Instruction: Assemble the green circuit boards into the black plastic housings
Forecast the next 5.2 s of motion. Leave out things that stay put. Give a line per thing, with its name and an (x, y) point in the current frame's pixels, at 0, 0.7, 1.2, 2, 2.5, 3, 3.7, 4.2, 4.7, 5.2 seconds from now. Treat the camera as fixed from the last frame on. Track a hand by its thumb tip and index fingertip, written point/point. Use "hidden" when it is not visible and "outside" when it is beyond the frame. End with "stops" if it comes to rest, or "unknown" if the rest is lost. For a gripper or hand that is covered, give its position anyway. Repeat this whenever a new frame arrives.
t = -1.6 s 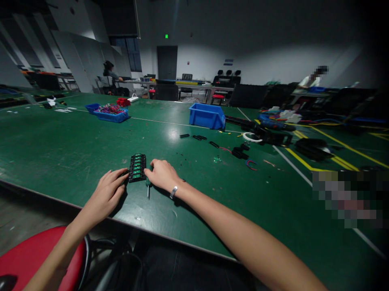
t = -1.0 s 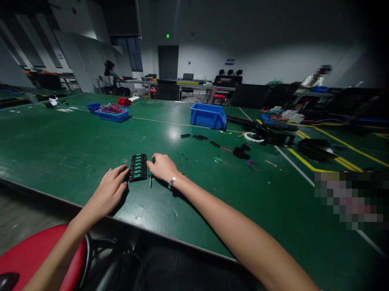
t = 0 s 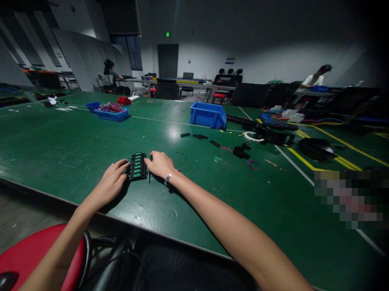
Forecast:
green-handled screwdriver: (148, 172) (154, 170) (228, 178) (283, 180) stops
left hand: (126, 174)/(132, 164) (126, 172)/(130, 163) (141, 145)/(140, 137) (139, 177)/(144, 148) (139, 180)/(146, 149) (141, 179)/(148, 149) stops
right hand: (146, 159)/(150, 159) (152, 156)/(154, 156) (228, 165)/(223, 163) (283, 168)/(279, 166) (283, 169)/(279, 167) stops

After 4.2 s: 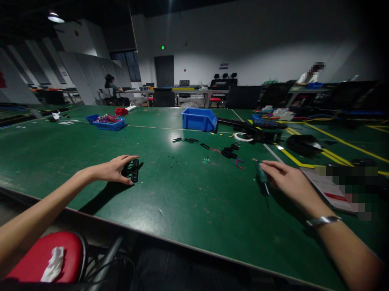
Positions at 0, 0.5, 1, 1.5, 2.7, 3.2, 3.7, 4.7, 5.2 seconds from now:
left hand: (131, 182)/(139, 156) (131, 182)/(139, 156) (130, 182)/(139, 156) (130, 181)/(138, 157) (120, 189)/(122, 177) (120, 189)/(123, 177) (118, 190)/(123, 180) (121, 187)/(124, 174) (121, 187)/(123, 173)

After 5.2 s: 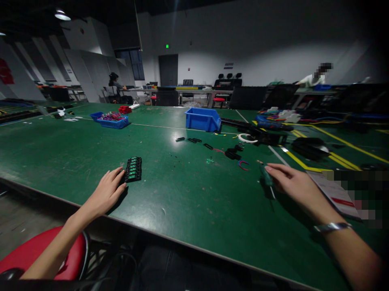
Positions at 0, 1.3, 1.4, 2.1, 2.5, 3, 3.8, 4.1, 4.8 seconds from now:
left hand: (125, 184)/(126, 171) (126, 181)/(127, 169) (126, 181)/(127, 169) (133, 179)/(141, 154) (134, 178)/(141, 154) (134, 178)/(141, 155) (132, 171)/(138, 149) (169, 165)/(166, 162) (190, 143)/(188, 141)

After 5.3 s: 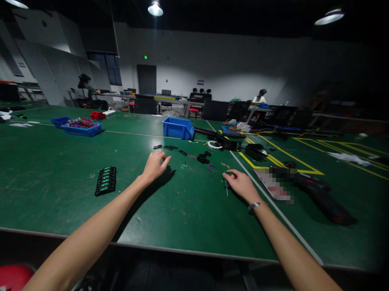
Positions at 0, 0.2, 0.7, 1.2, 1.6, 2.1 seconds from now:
left hand: (170, 157)/(167, 163) (173, 161)/(171, 164) (176, 165)/(175, 169) (176, 162)/(177, 166) (179, 166)/(181, 163) (180, 169)/(181, 166)
right hand: (225, 174)/(226, 174) (227, 174)/(228, 173) (229, 167)/(228, 167) (186, 165)/(186, 164) (187, 165)/(187, 167) (189, 162)/(188, 166)

